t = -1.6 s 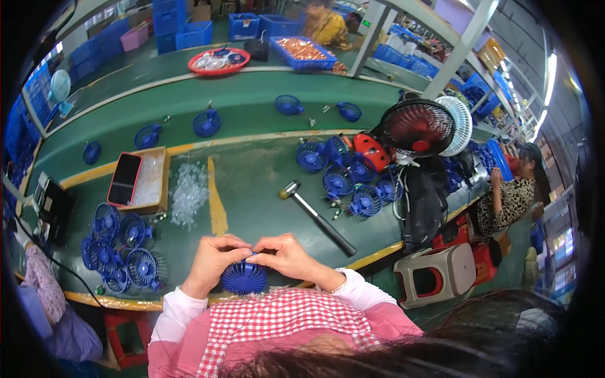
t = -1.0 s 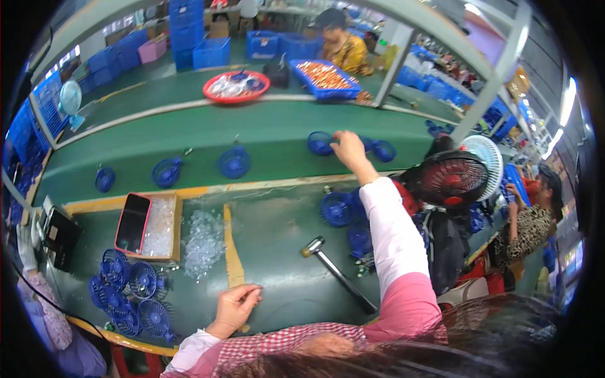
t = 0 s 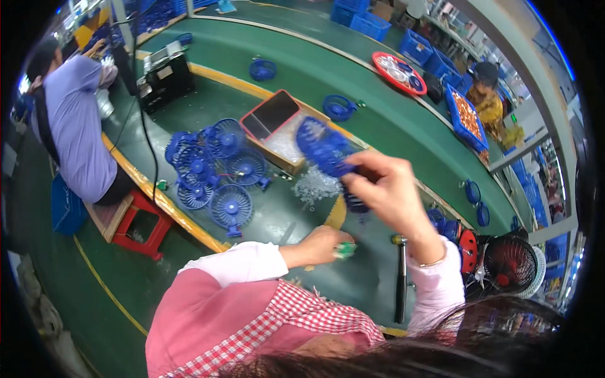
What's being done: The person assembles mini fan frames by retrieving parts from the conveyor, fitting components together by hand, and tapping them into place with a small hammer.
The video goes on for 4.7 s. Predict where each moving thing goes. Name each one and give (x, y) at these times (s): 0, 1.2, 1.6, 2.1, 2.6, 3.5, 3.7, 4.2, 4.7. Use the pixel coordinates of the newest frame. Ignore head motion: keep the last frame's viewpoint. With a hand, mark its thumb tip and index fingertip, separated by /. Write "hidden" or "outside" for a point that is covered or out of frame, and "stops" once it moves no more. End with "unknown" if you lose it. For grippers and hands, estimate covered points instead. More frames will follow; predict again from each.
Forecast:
blue fan frame: (338, 107) (393, 130) (366, 245) (362, 245) (363, 241) (363, 245) (362, 244) (362, 246) (357, 234)
blue fan frame: (323, 146) (253, 171) stops
blue fan frame: (356, 197) (204, 161) stops
left hand: (348, 249)/(349, 244) (347, 248)/(350, 243) (352, 264)/(356, 237) (337, 244)/(329, 240) (332, 263)/(329, 243) (326, 257)/(320, 258) (327, 258)/(322, 264) (338, 265)/(342, 269) (336, 253)/(339, 261)
right hand: (351, 179)/(346, 167) (390, 143)/(393, 140) (356, 249)/(355, 234) (347, 266)/(347, 254) (345, 245)/(345, 243) (351, 243)/(349, 243) (350, 246)/(348, 245) (343, 270)/(342, 263) (338, 265)/(342, 257)

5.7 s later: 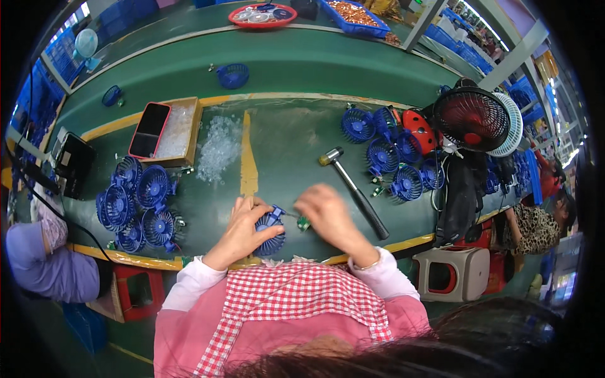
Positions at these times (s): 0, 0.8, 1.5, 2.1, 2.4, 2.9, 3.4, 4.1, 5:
small hammer: (354, 190) (311, 203) (338, 179) stops
blue fan frame: (268, 233) (265, 237) (278, 247) (279, 240) (282, 235) (277, 248) (281, 249) (357, 78) (357, 78)
blue fan frame: (112, 95) (112, 95) (112, 95) (112, 95) (112, 95) (112, 95) (112, 95) (112, 95) (253, 90)
left hand: (278, 231)/(269, 211) (279, 233)/(268, 214) (270, 220)/(271, 212) (229, 190)/(225, 184) (236, 194)/(235, 189) (274, 219)/(280, 213) (276, 220)/(279, 214) (223, 197)/(225, 196) (236, 229)/(233, 218)
right hand: (300, 208)/(302, 204) (319, 222)/(312, 204) (288, 225)/(290, 220) (287, 223)/(288, 224) (293, 214)/(290, 216) (284, 227)/(284, 224) (284, 223)/(283, 221) (251, 78)/(251, 67) (255, 74)/(258, 76)

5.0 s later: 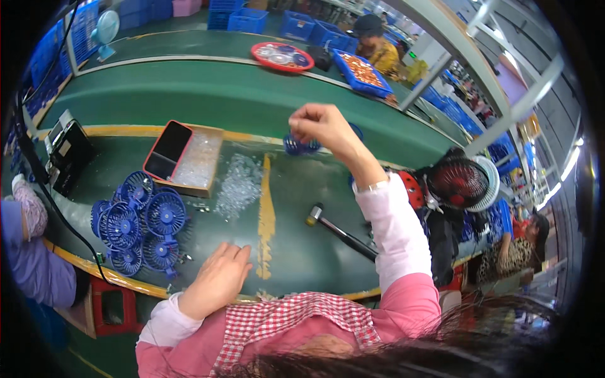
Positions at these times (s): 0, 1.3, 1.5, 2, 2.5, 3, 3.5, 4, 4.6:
small hammer: (340, 233) (340, 233) (340, 233) (340, 233) (340, 233) (340, 233) (340, 233) (340, 233) (325, 238)
blue fan frame: (301, 144) (294, 231) (295, 233) (293, 234) (295, 236) (295, 230) (303, 245) (286, 271) (276, 268)
left hand: (251, 267)/(248, 256) (268, 259)/(264, 250) (272, 256)/(268, 251) (267, 261)/(264, 265) (272, 261)/(281, 261) (281, 254)/(287, 258) (283, 268)/(281, 277) (272, 264)/(265, 249) (281, 271)/(269, 249)
right hand: (292, 123)/(291, 125) (283, 241)/(281, 238) (286, 236)/(281, 233) (285, 240)/(282, 238) (285, 266)/(281, 258) (287, 263)/(288, 253) (297, 282)/(303, 279) (292, 263)/(294, 270) (318, 243)/(320, 235)

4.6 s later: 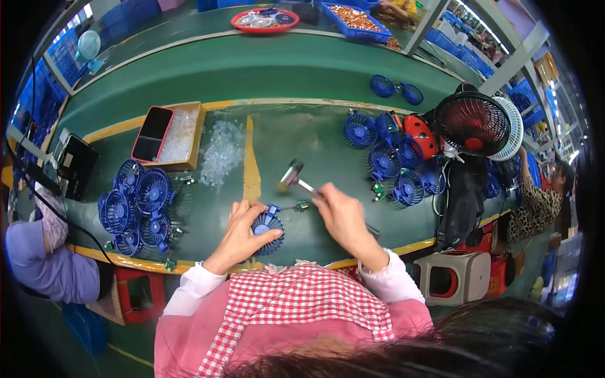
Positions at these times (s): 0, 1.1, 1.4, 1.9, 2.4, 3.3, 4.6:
blue fan frame: (266, 232) (274, 254) (273, 252) (272, 247) (269, 249) (264, 253) (265, 265)
left hand: (276, 236)/(265, 212) (266, 224)/(269, 219) (266, 224)/(270, 220) (223, 188)/(220, 184) (255, 214)/(257, 210) (262, 223)/(262, 216) (261, 235)/(262, 227)
right hand: (315, 203)/(318, 194) (292, 235)/(292, 230) (286, 235)/(290, 227) (278, 226)/(279, 229) (277, 225)/(277, 226) (274, 228)/(274, 228) (276, 236)/(274, 237)

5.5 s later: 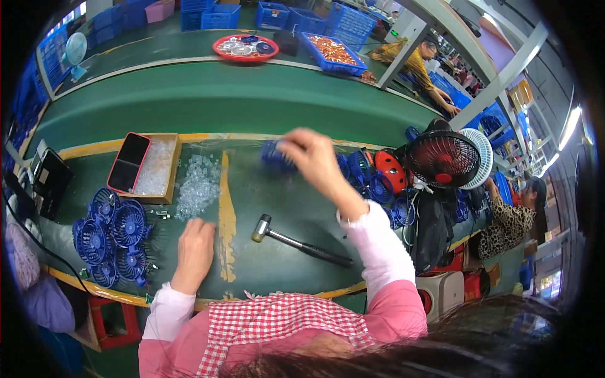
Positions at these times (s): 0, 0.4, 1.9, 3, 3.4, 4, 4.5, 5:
blue fan frame: (279, 155) (321, 130) stops
blue fan frame: (129, 223) (129, 223) (251, 235) (249, 237) (249, 237) (247, 239) (242, 229) (246, 274)
left hand: (212, 239)/(215, 230) (216, 234)/(217, 229) (242, 263)/(233, 254) (234, 258)/(226, 259) (232, 265)/(233, 273) (237, 265)/(245, 264) (240, 255)/(248, 257) (241, 277)/(239, 294)
right hand: (280, 147)/(284, 144) (270, 181)/(267, 175) (244, 249)/(243, 243) (249, 242)/(246, 241) (248, 243)/(245, 241) (247, 264)/(240, 255) (248, 265)/(248, 256) (251, 292)/(257, 287)

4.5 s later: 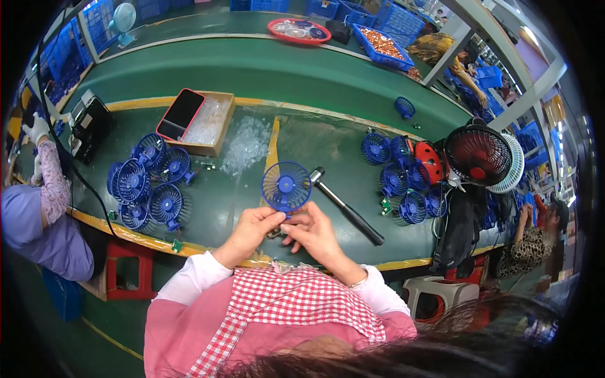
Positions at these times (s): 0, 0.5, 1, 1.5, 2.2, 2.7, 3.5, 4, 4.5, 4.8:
small hammer: (344, 206) (344, 206) (340, 205) (332, 217) (338, 207) stops
blue fan frame: (286, 186) (286, 227) (273, 228) (273, 229) (274, 241) (272, 232) (264, 258) (322, 104) (329, 65) (329, 65)
blue fan frame: (165, 203) (165, 203) (165, 203) (165, 203) (165, 203) (165, 203) (165, 203) (167, 205) (243, 216) (280, 195)
left hand: (278, 215)/(284, 219) (275, 234)/(270, 252) (282, 232)/(274, 211) (284, 229)/(275, 208) (272, 212)/(268, 206) (266, 204)/(268, 199) (266, 225)/(270, 217) (176, 227)/(159, 217) (239, 246)/(231, 227) (261, 221)/(257, 208)
right hand: (284, 224)/(286, 216) (283, 250)/(290, 246) (326, 202)/(330, 193) (314, 218)/(314, 200) (282, 222)/(283, 217) (280, 213)/(280, 214) (274, 228)/(273, 228) (318, 112)/(321, 102) (263, 245)/(250, 233) (285, 220)/(281, 209)

